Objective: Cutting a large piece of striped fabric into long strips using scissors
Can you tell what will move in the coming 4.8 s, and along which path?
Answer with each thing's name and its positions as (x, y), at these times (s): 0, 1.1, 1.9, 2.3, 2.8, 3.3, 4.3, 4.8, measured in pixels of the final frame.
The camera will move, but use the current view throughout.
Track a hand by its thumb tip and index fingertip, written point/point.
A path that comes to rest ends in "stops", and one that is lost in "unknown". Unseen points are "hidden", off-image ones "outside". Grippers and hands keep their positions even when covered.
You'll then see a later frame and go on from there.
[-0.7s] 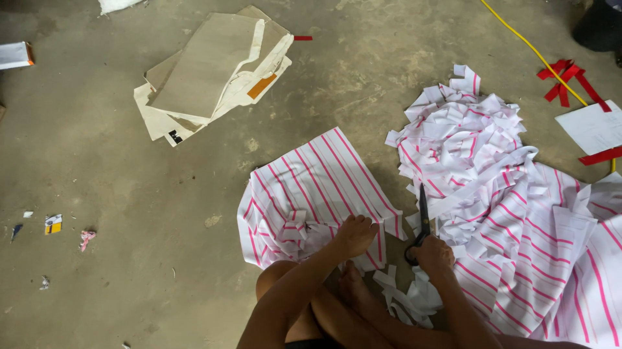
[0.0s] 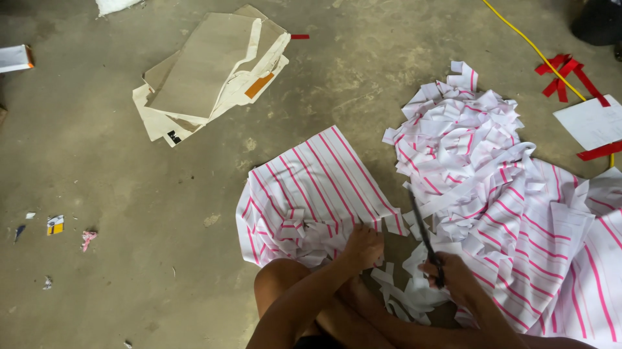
black scissors: (427, 242) (390, 234) (382, 221) (379, 211) (372, 199) (364, 188) (356, 177) (350, 168)
left hand: (374, 242)/(373, 247) (361, 228)/(352, 201) (363, 231)/(357, 206) (364, 231)/(357, 206) (362, 230)/(355, 204) (360, 228)/(354, 204) (336, 187)/(315, 158) (336, 187)/(316, 157)
right hand: (419, 265)/(428, 267) (386, 249)/(396, 256) (377, 236)/(390, 243) (373, 222)/(382, 233) (365, 211)/(377, 221) (359, 199)/(368, 206) (351, 190)/(362, 195) (344, 178)/(356, 185)

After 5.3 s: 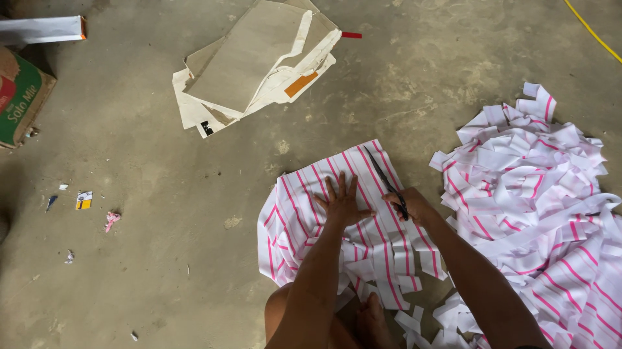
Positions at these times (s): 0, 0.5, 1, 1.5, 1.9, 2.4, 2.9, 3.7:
black scissors: (388, 183) (384, 177) (419, 198) (453, 255) (458, 259) (455, 259) stops
pink-striped fabric strip: hidden hidden (406, 203) (406, 203) (401, 206) (486, 150) (494, 162) (494, 162)
left hand: (372, 214)/(355, 176) (372, 214)/(355, 176) (374, 214)/(354, 176) (374, 213)/(360, 176) (417, 244)/(416, 234) (522, 154)/(519, 151) (406, 277)/(405, 268) (430, 266)/(433, 251)
right hand: (381, 196)/(391, 203) (376, 186)/(386, 195) (410, 216)/(420, 225) (454, 276)/(453, 288) (462, 278)/(452, 285) (459, 277)/(452, 288) (457, 278)/(450, 284) (447, 292)/(453, 281)

